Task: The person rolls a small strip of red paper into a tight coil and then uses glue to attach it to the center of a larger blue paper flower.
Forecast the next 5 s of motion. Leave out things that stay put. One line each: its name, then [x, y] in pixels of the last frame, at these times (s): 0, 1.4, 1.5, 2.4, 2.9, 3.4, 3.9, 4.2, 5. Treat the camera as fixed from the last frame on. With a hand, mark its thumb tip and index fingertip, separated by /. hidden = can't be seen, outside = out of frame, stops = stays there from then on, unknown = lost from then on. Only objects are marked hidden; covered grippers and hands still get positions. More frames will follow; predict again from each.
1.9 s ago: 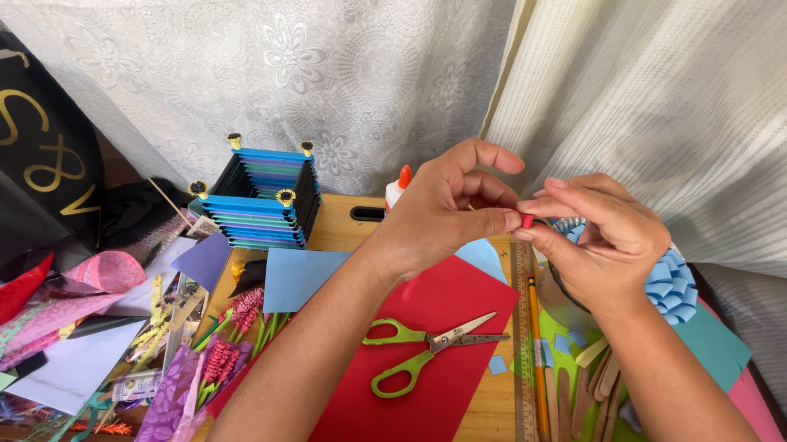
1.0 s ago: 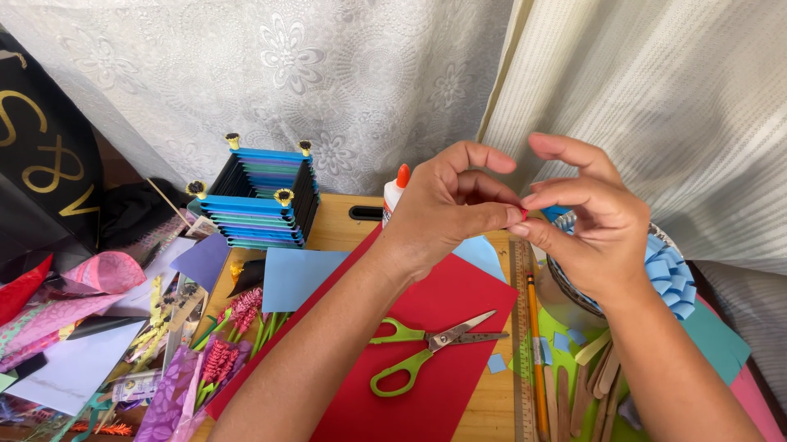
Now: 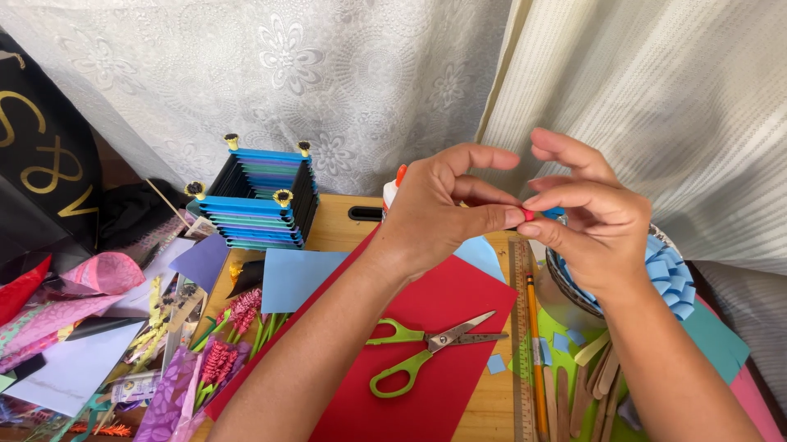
red paper strip coil: [529, 215] [538, 212] [538, 214] [536, 206] [525, 206] [535, 205] [540, 216] [547, 222] [523, 204]
left hand: [522, 217]/[517, 166] [521, 207]/[519, 216] [517, 208]/[516, 217] [533, 207]/[530, 221] [527, 209]/[515, 211] [519, 203]/[514, 211] [526, 214]/[523, 227] [539, 220]/[539, 233] [520, 212]/[523, 214]
right hand: [523, 227]/[532, 206] [534, 218]/[545, 199] [537, 218]/[545, 201] [524, 233]/[541, 192] [531, 196]/[532, 196] [536, 200]/[542, 194] [534, 229]/[546, 205] [538, 238]/[545, 211] [532, 203]/[537, 197]

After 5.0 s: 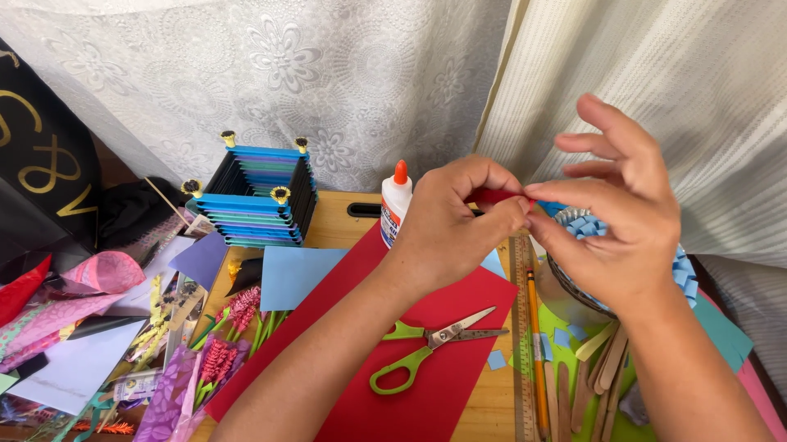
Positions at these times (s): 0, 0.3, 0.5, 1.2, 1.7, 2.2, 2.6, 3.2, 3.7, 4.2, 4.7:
red paper strip coil: [521, 199] [525, 197] [535, 198] [540, 204] [550, 213] [553, 212] [545, 203] [542, 212] [539, 220] [538, 220] [530, 202]
left hand: [519, 208]/[521, 210] [526, 202]/[521, 202] [520, 197]/[517, 205] [522, 197]/[517, 211] [539, 213]/[535, 220] [541, 212]/[544, 208] [524, 188]/[555, 180] [510, 180]/[513, 211] [529, 214]/[521, 198] [528, 219]/[524, 212] [522, 209]/[525, 199]
right hand: [530, 198]/[535, 192] [540, 188]/[534, 188] [544, 188]/[545, 186] [536, 208]/[553, 195] [539, 228]/[550, 208] [545, 224]/[552, 207] [544, 219]/[541, 194] [521, 217]/[525, 189] [537, 232]/[536, 204] [537, 230]/[537, 200] [527, 195]/[532, 186]

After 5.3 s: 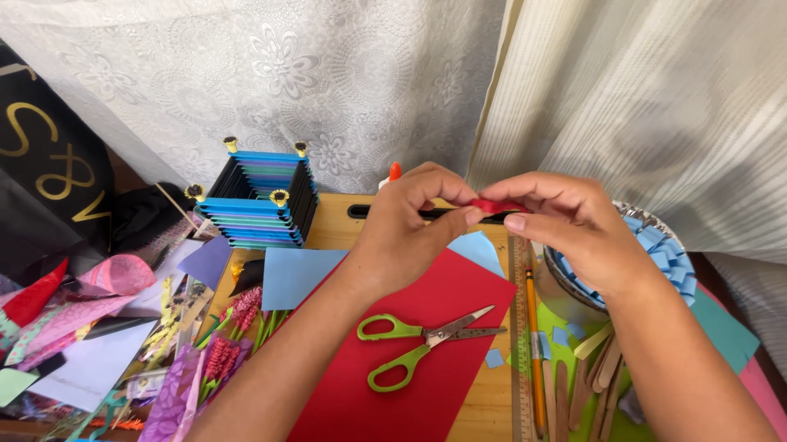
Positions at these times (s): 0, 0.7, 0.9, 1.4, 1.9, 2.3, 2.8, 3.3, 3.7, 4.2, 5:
red paper strip coil: [487, 206] [422, 259] [425, 262] [433, 278] [433, 279] [429, 279] [427, 281] [433, 285] [434, 285] [433, 269] [438, 285]
left hand: [481, 214]/[475, 210] [420, 263]/[419, 257] [421, 265]/[422, 260] [426, 283]/[433, 282] [427, 286]/[434, 276] [426, 284]/[433, 273] [446, 297]/[441, 272] [430, 286]/[435, 285] [431, 289]/[436, 282] [427, 274]/[428, 268] [430, 285]/[430, 281]
right hand: [505, 219]/[485, 198] [437, 271]/[432, 261] [442, 275]/[437, 265] [449, 274]/[438, 262] [443, 282]/[432, 271] [432, 281]/[425, 267] [428, 285]/[434, 271] [438, 276]/[434, 276] [436, 296]/[432, 274] [432, 263]/[433, 257] [442, 297]/[438, 274]

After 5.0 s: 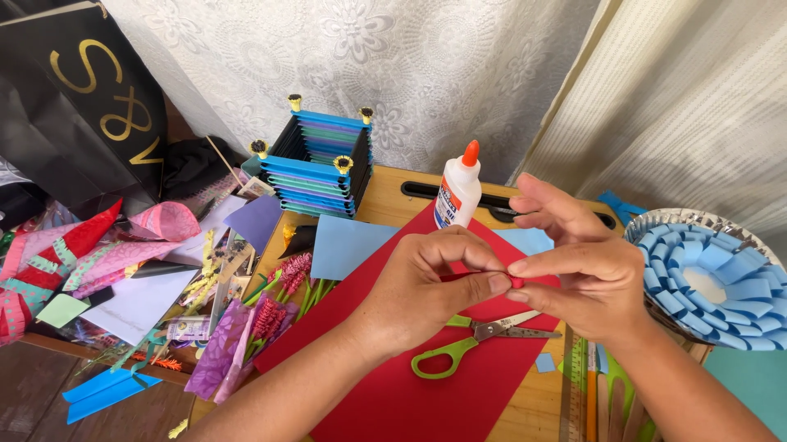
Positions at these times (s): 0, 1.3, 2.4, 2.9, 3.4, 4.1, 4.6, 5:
red paper strip coil: [515, 281] [511, 261] [520, 284] [512, 274] [514, 266] [522, 285] [509, 279] [507, 265]
left hand: [507, 281]/[508, 276] [500, 265]/[501, 267] [514, 287]/[524, 282] [508, 275]/[513, 273] [502, 269]/[497, 271] [510, 285]/[520, 279] [506, 280]/[514, 275] [502, 268]/[506, 262]
right hand: [515, 294]/[516, 269] [518, 250]/[515, 254] [520, 297]/[519, 279] [511, 276]/[513, 263] [518, 265]/[519, 253] [516, 299]/[520, 279] [511, 280]/[505, 270] [508, 257]/[506, 257]

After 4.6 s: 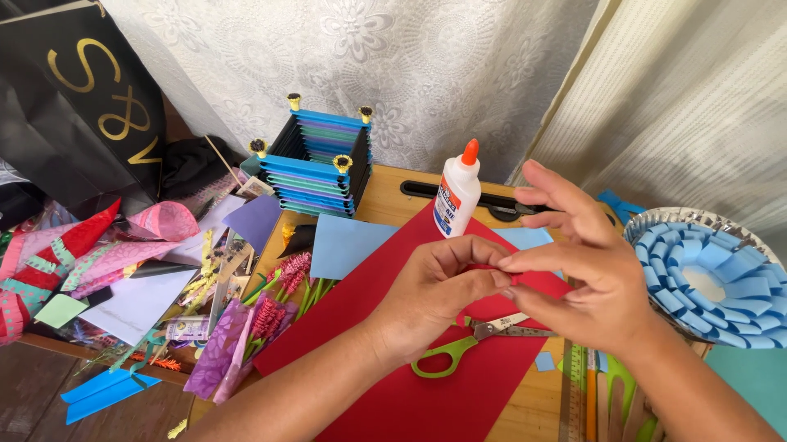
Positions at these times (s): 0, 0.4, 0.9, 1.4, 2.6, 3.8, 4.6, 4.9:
red paper strip coil: [508, 277] [505, 263] [511, 263] [518, 278] [509, 260] [521, 284] [502, 258] [510, 255]
left hand: [505, 278]/[513, 274] [500, 267]/[505, 261] [500, 262]/[497, 267] [510, 277]/[511, 274] [502, 264]/[503, 256] [513, 283]/[521, 278] [497, 258]/[500, 252] [495, 255]/[494, 256]
right hand: [510, 279]/[504, 269] [507, 255]/[505, 256] [510, 265]/[513, 253] [512, 291]/[517, 271] [508, 252]/[509, 253] [515, 297]/[521, 279] [508, 247]/[508, 248] [517, 249]/[514, 245]

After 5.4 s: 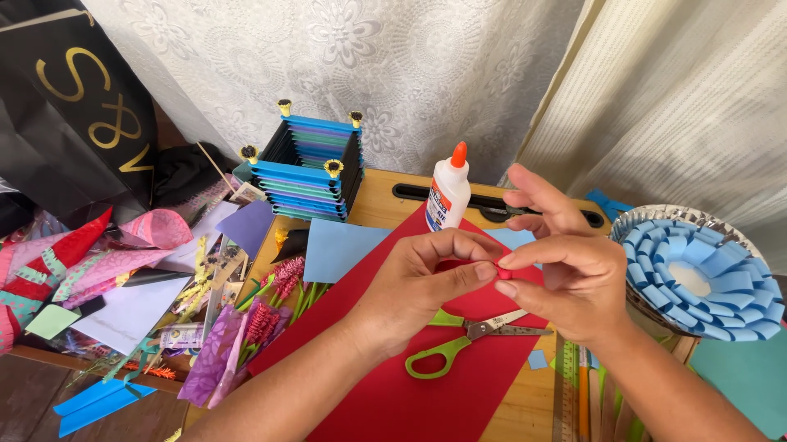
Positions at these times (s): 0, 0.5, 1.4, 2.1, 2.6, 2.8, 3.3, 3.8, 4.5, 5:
red paper strip coil: [503, 273] [505, 277] [500, 261] [506, 273] [500, 271] [489, 261] [501, 254] [503, 273] [512, 278] [497, 262]
left hand: [493, 270]/[494, 271] [496, 279]/[510, 268] [490, 260]/[491, 261] [499, 270]/[496, 268] [495, 268]/[505, 264] [491, 265]/[497, 257] [482, 256]/[481, 258] [493, 267]/[491, 270] [498, 278]/[516, 267] [486, 260]/[482, 267]
right hand: [500, 281]/[506, 267] [501, 291]/[507, 276] [502, 257]/[502, 247] [499, 283]/[503, 266] [497, 275]/[496, 263] [496, 254]/[489, 254] [504, 257]/[505, 245] [501, 285]/[505, 269] [506, 293]/[509, 274] [490, 274]/[494, 260]

